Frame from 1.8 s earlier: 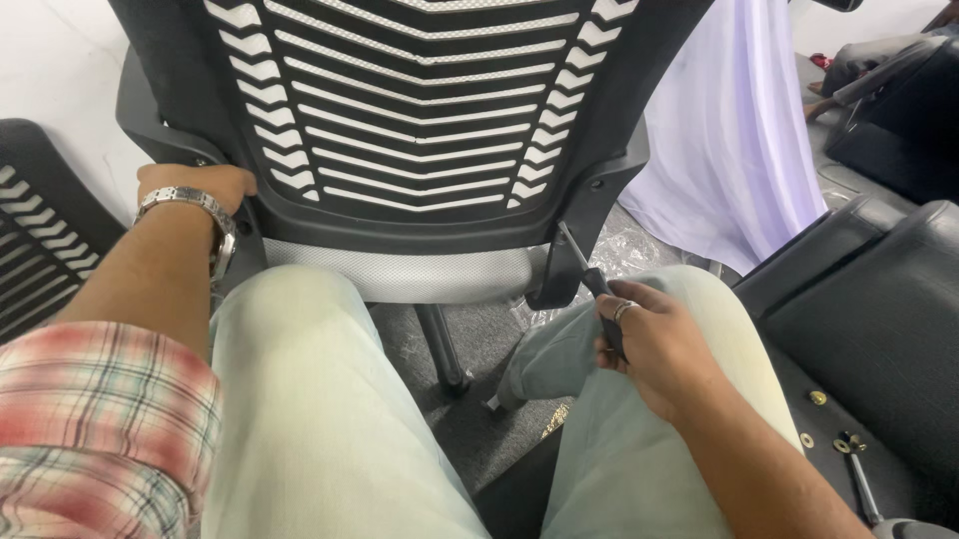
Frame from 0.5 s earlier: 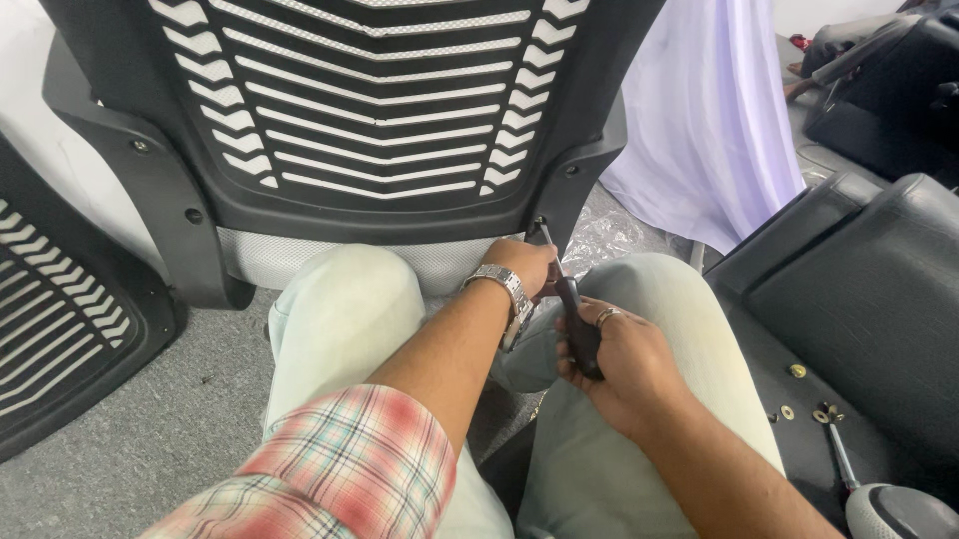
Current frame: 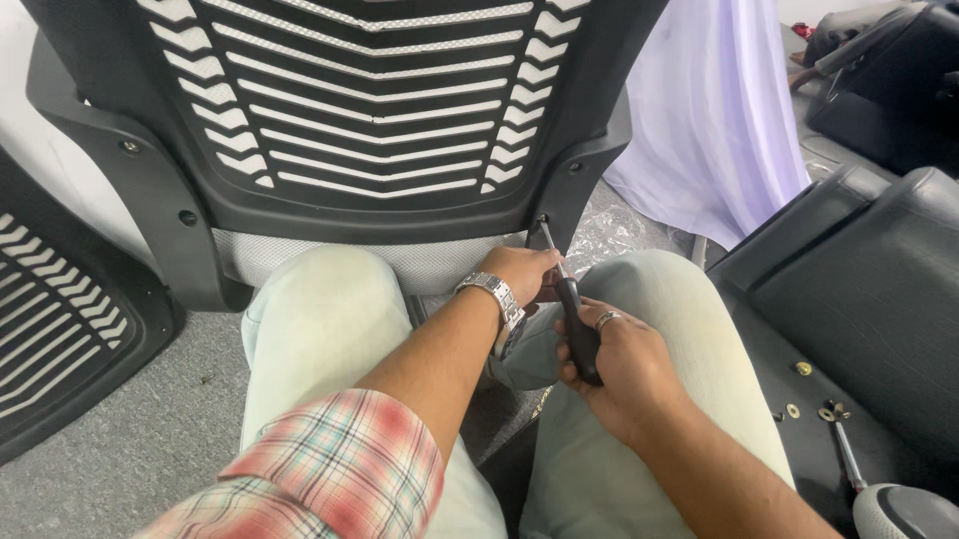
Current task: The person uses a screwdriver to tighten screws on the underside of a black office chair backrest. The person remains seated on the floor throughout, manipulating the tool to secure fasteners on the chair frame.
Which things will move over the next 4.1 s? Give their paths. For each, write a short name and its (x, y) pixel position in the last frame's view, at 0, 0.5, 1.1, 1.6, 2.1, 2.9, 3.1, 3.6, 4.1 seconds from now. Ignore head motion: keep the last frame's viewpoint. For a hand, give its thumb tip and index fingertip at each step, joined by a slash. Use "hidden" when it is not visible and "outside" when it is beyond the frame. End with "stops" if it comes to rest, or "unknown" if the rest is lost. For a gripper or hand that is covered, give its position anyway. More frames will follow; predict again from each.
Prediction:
left hand: (558, 256)/(569, 274) (557, 253)/(568, 264) (566, 251)/(576, 264) (564, 248)/(572, 258) (566, 245)/(574, 255) (566, 244)/(575, 252) (558, 242)/(570, 252) stops
right hand: (592, 307)/(562, 301) (587, 307)/(560, 303) (570, 305)/(580, 279) (598, 296)/(562, 301) (599, 291)/(571, 293) (583, 297)/(565, 296) (598, 295)/(579, 306) (574, 302)/(557, 315) (596, 292)/(570, 299)

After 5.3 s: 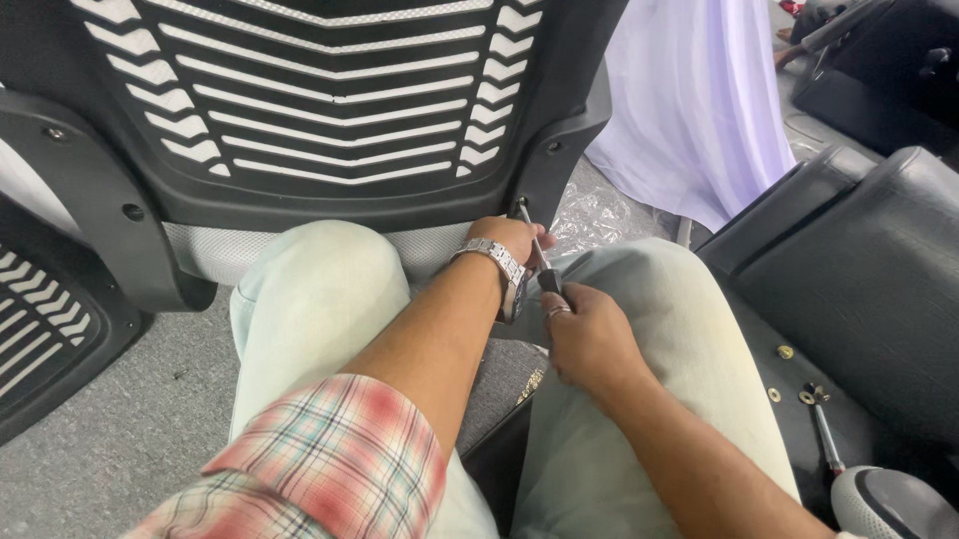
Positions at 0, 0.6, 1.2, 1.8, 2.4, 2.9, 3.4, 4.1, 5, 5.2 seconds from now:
right hand: (548, 299)/(544, 324) (561, 296)/(533, 309) (563, 295)/(530, 307) (539, 304)/(534, 323) (533, 301)/(529, 322) (557, 302)/(531, 313) (561, 295)/(535, 311) (563, 297)/(537, 307) (562, 286)/(531, 293) (561, 300)/(534, 310)

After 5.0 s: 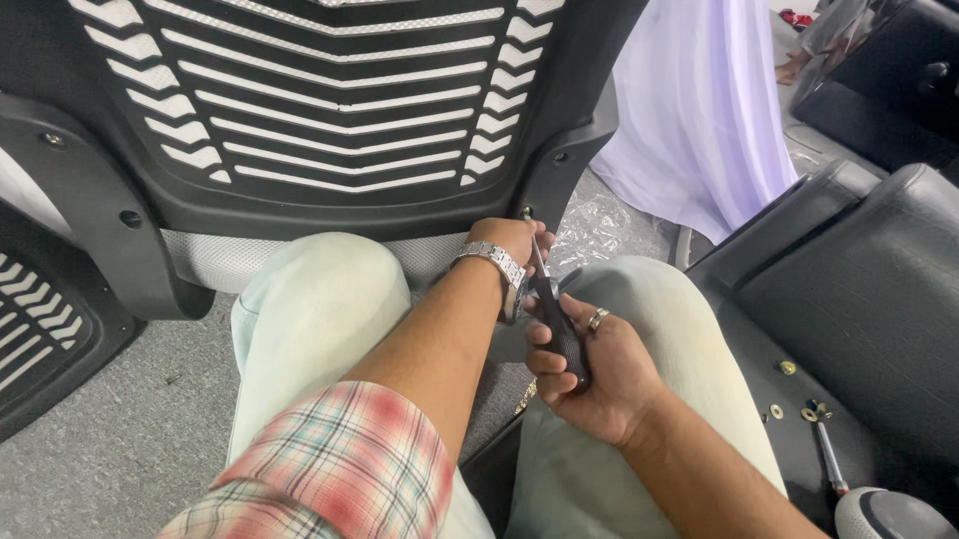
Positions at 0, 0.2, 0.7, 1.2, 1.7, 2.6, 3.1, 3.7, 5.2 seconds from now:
right hand: (559, 295)/(528, 301) (558, 308)/(530, 317) (569, 294)/(539, 303) (550, 302)/(536, 328) (571, 301)/(550, 310) (569, 301)/(543, 312) (538, 312)/(529, 305) (537, 315)/(530, 318) (551, 293)/(536, 308)

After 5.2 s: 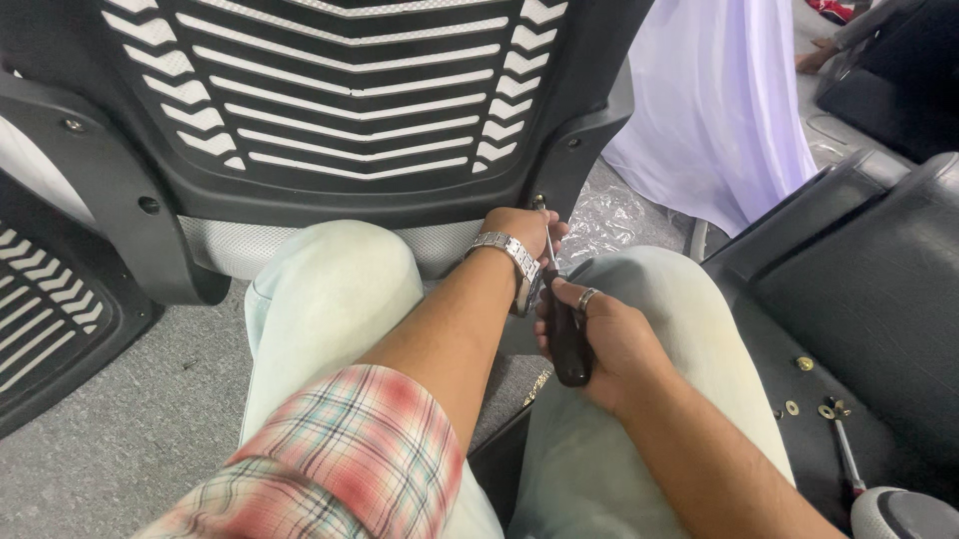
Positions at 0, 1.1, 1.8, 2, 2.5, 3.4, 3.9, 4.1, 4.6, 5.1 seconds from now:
right hand: (563, 283)/(547, 298) (555, 291)/(546, 303) (561, 284)/(550, 293) (557, 270)/(542, 287) (567, 283)/(549, 300) (555, 282)/(551, 300) (578, 283)/(553, 298) (576, 279)/(548, 298) (579, 272)/(554, 288) (561, 276)/(552, 288)

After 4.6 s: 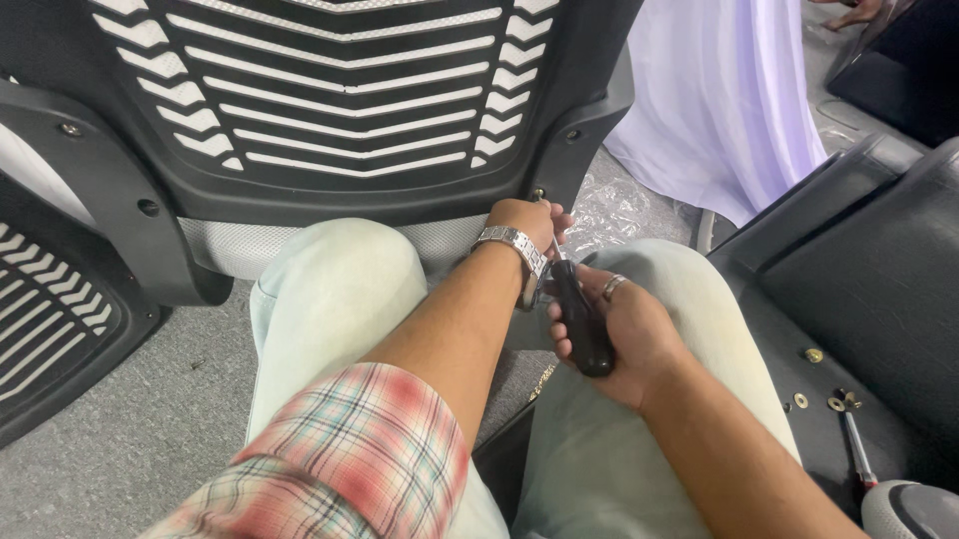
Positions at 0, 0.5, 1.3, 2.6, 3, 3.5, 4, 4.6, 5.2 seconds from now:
right hand: (581, 268)/(556, 285) (563, 272)/(554, 285) (562, 279)/(553, 291) (578, 276)/(545, 299) (564, 278)/(549, 294) (572, 274)/(545, 291) (557, 273)/(546, 295) (563, 275)/(550, 290) (570, 279)/(549, 297)

